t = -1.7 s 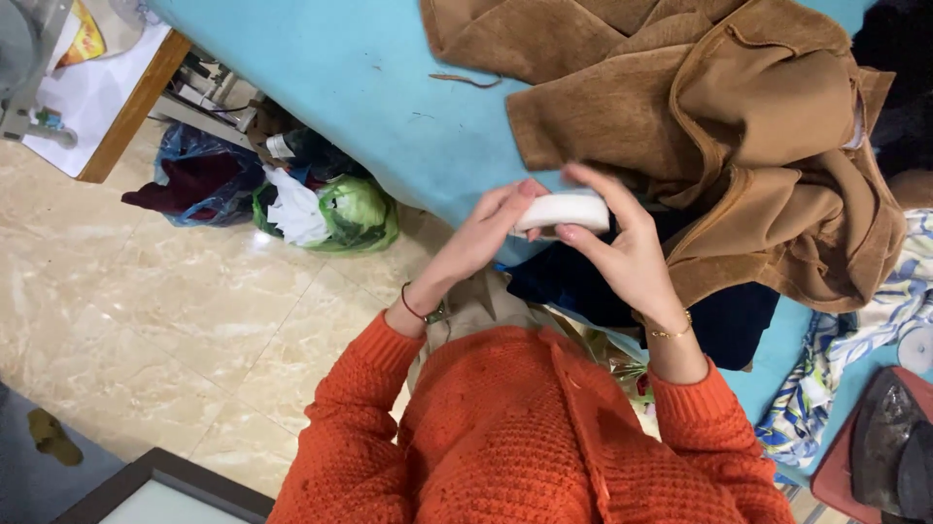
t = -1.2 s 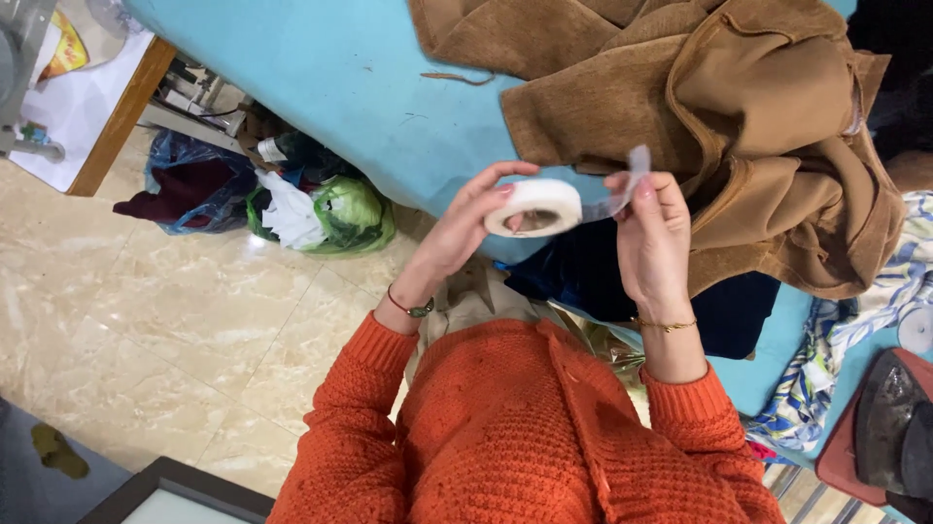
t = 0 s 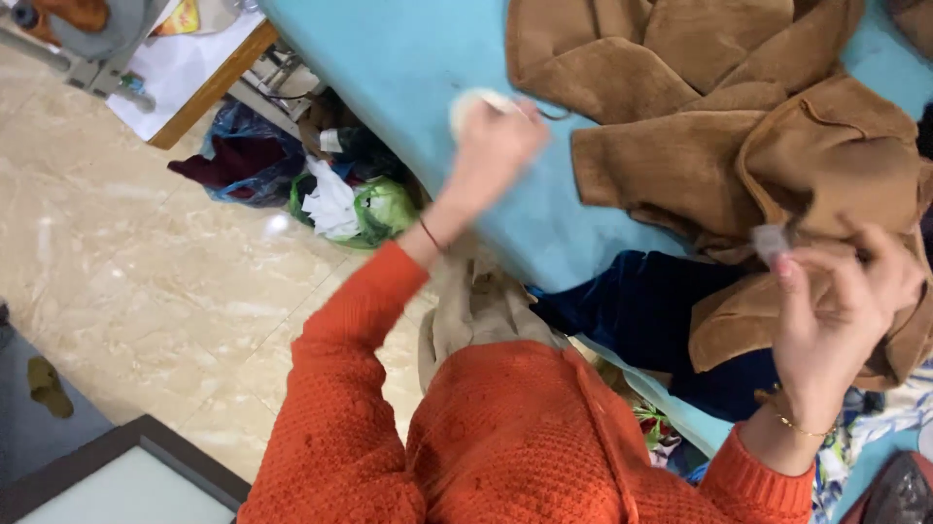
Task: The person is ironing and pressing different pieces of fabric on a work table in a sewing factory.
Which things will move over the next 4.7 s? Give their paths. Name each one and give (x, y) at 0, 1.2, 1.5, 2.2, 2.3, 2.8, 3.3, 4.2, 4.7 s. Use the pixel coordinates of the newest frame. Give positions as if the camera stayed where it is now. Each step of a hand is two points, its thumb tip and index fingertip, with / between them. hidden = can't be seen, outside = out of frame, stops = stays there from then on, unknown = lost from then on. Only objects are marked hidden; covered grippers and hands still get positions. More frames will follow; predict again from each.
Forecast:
white hem tape roll: (478, 111) (445, 75) stops
strip of white hem tape: (770, 245) (889, 361) (831, 338) (753, 340) (763, 340) (776, 338) hidden hidden hidden
brown corduroy garment: (744, 146) (830, 260) (837, 273) (840, 270) (843, 269) (833, 261) (832, 259) (812, 256) (815, 263)
left hand: (525, 132)/(524, 135) (745, 327)/(749, 323) (751, 357)/(764, 368) (762, 364)/(760, 366) (760, 361)/(759, 362) (758, 356)/(756, 357) (741, 346)/(779, 341) (713, 398)/(743, 349) (744, 379)/(759, 338)
right hand: (779, 252)/(789, 257) (916, 371)/(914, 361) (859, 345)/(853, 339) (780, 338)/(765, 325) (789, 332)/(775, 319) (795, 314)/(783, 317) (838, 336)/(830, 317) (737, 374)/(759, 318) outside

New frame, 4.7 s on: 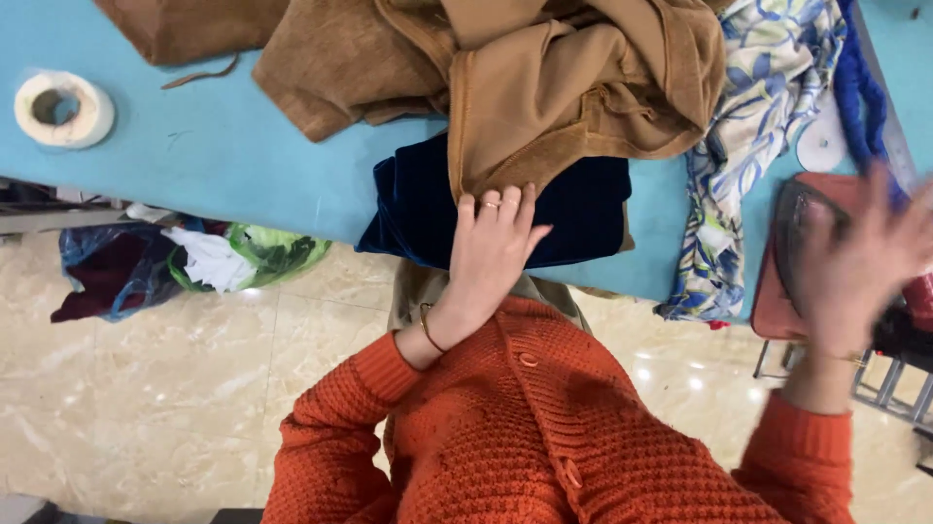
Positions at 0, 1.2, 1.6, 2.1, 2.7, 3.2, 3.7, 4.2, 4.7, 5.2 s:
brown corduroy garment: (503, 76) (485, 89) (472, 89) (467, 89) (462, 84) stops
steam iron with red handle: (831, 255) (647, 234) (600, 219) (557, 225) (584, 211) (610, 205) (563, 242) (622, 198) (566, 235) (600, 208)
left hand: (544, 227)/(528, 181) (490, 223)/(496, 217) (486, 217)/(490, 221) (448, 197)/(429, 185) (439, 206)/(435, 216) stops
right hand: (803, 200)/(869, 156) (646, 221)/(685, 195) (586, 208)/(631, 180) (525, 222)/(569, 189) (553, 199)/(600, 169) (579, 185)/(635, 147) (532, 258)/(574, 216) (598, 166)/(653, 136) (535, 235)/(583, 202) (566, 192)/(610, 161)

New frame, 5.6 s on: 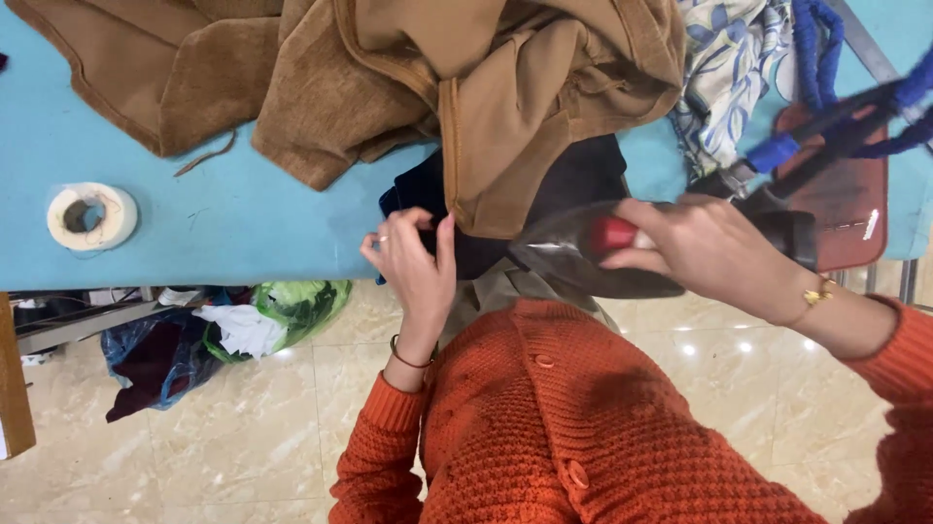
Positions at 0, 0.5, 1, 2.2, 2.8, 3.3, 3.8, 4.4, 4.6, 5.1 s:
brown corduroy garment: (445, 95) (445, 95) (445, 95) (323, 62) (353, 31) (320, 2) outside (294, 29) (292, 31) (280, 31)
steam iron with red handle: (627, 247) (860, 186) (856, 162) stops
left hand: (453, 217)/(432, 221) (534, 255)/(538, 225) (595, 200)/(560, 142) (307, 142)/(349, 113) (452, 105)/(487, 84) outside unknown
right hand: (614, 267)/(627, 225) (902, 126)/(900, 140) (868, 91)/(932, 23) unknown

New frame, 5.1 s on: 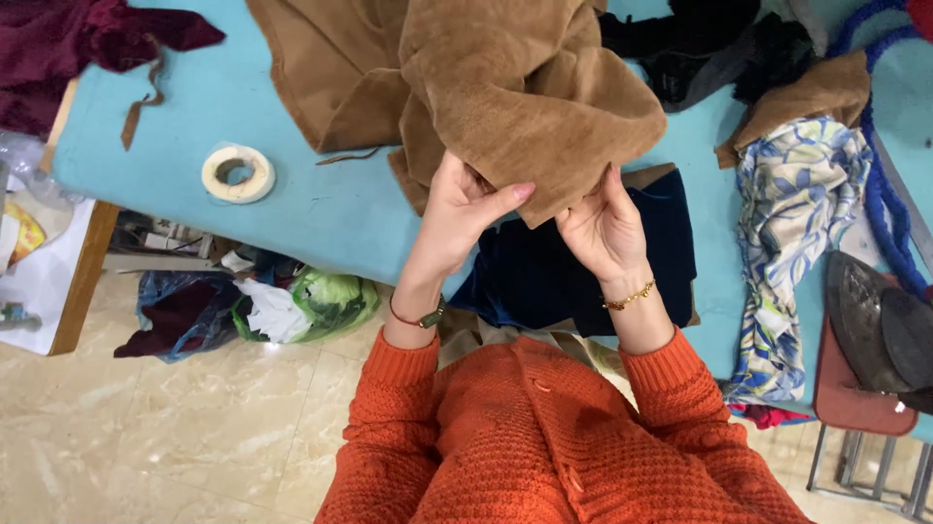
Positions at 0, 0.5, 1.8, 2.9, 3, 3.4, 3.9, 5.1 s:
brown corduroy garment: (466, 87) (473, 102) (464, 96) (486, 115) (487, 111) (489, 108) (489, 132) (481, 143)
navy velvet cloth: (576, 262) (576, 262) (576, 262) (599, 250) (596, 251) (590, 272) stops
left hand: (523, 191)/(487, 116) (458, 151)/(516, 140) (498, 74)/(524, 43) (533, 141)/(539, 120) (527, 144)/(534, 125) (518, 153)/(522, 154) (557, 231)/(603, 198) (648, 229)/(617, 190)
right hand: (613, 171)/(601, 150) (550, 234)/(557, 205) (716, 72)/(677, 85) (519, 273)/(513, 222) (551, 261)/(550, 209) (647, 219)/(659, 182) (705, 136)/(682, 132) (677, 153)/(659, 151)

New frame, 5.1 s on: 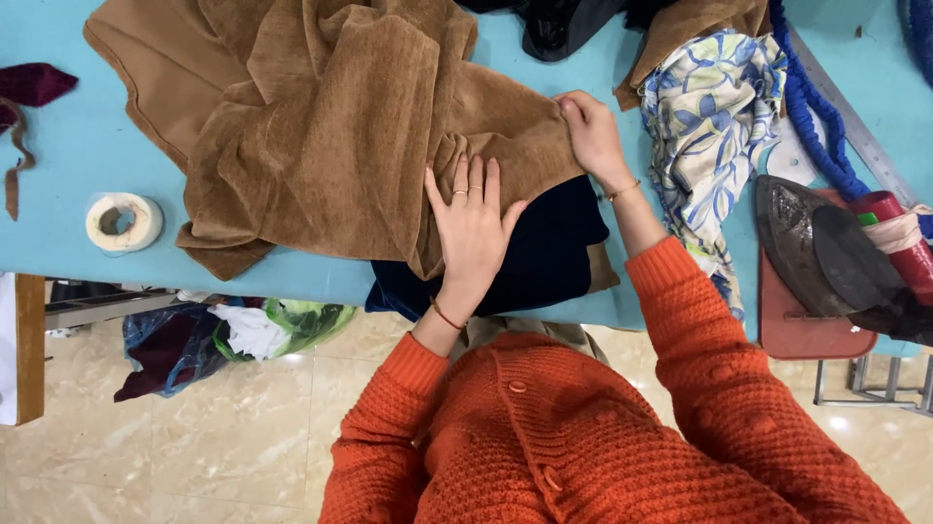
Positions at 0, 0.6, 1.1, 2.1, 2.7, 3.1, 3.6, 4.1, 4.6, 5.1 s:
brown corduroy garment: (343, 138) (357, 132) (364, 128) (346, 137) (337, 142) (336, 145) (340, 153) stops
left hand: (530, 196)/(492, 161) (543, 205)/(515, 154) (535, 232)/(521, 187) (472, 197)/(467, 186) (407, 219)/(422, 206) (472, 262)/(467, 234) (484, 259)/(465, 212) (525, 261)/(502, 209) (466, 167)/(450, 172) (455, 172)/(449, 161)
right hand: (567, 101)/(551, 103) (604, 151)/(591, 122) (641, 180)/(633, 142) (606, 193)/(624, 159) (554, 191)/(546, 184) (574, 185)/(567, 159) (543, 166)/(532, 129) (602, 195)/(601, 153) (845, 215)/(891, 197) (795, 199)/(842, 177)

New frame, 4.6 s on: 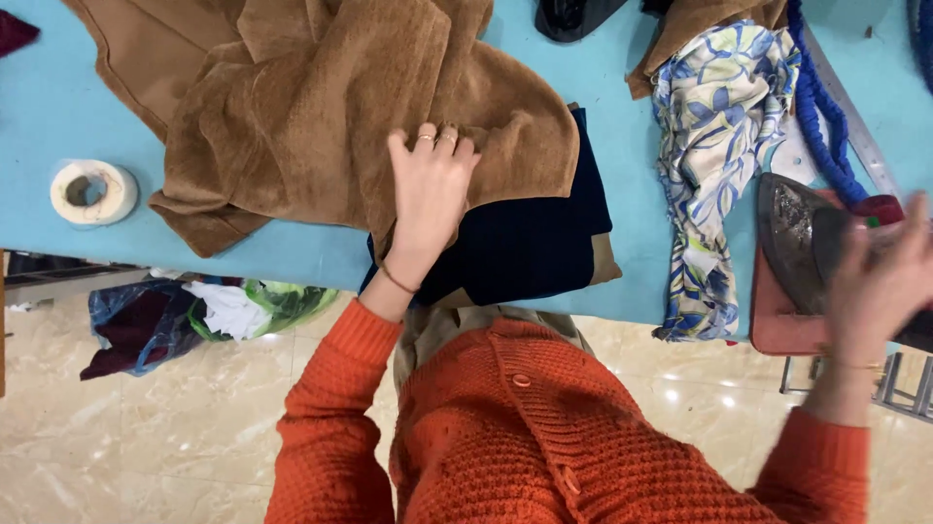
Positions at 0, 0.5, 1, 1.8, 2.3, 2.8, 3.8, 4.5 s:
brown corduroy garment: (343, 124) (340, 130) (335, 128) (327, 131) (325, 124) (334, 122) (333, 101) (339, 122)
steam iron with red handle: (831, 250) (831, 250) (835, 255) (565, 185) (621, 179) (587, 184) (728, 245) (821, 262)
left hand: (476, 151)/(460, 156) (462, 155)/(457, 143) (467, 161)/(460, 161) (446, 178)/(456, 153) (447, 183)/(456, 157) (448, 186)/(452, 163) (446, 180)/(458, 151) (556, 269)/(564, 240)
right hand: (855, 221)/(900, 205) (803, 201)/(853, 182) (865, 216)/(865, 217) (551, 199)/(581, 153) (619, 177)/(657, 142) (571, 183)/(612, 145) (745, 224)/(775, 208) (802, 173)/(821, 143)

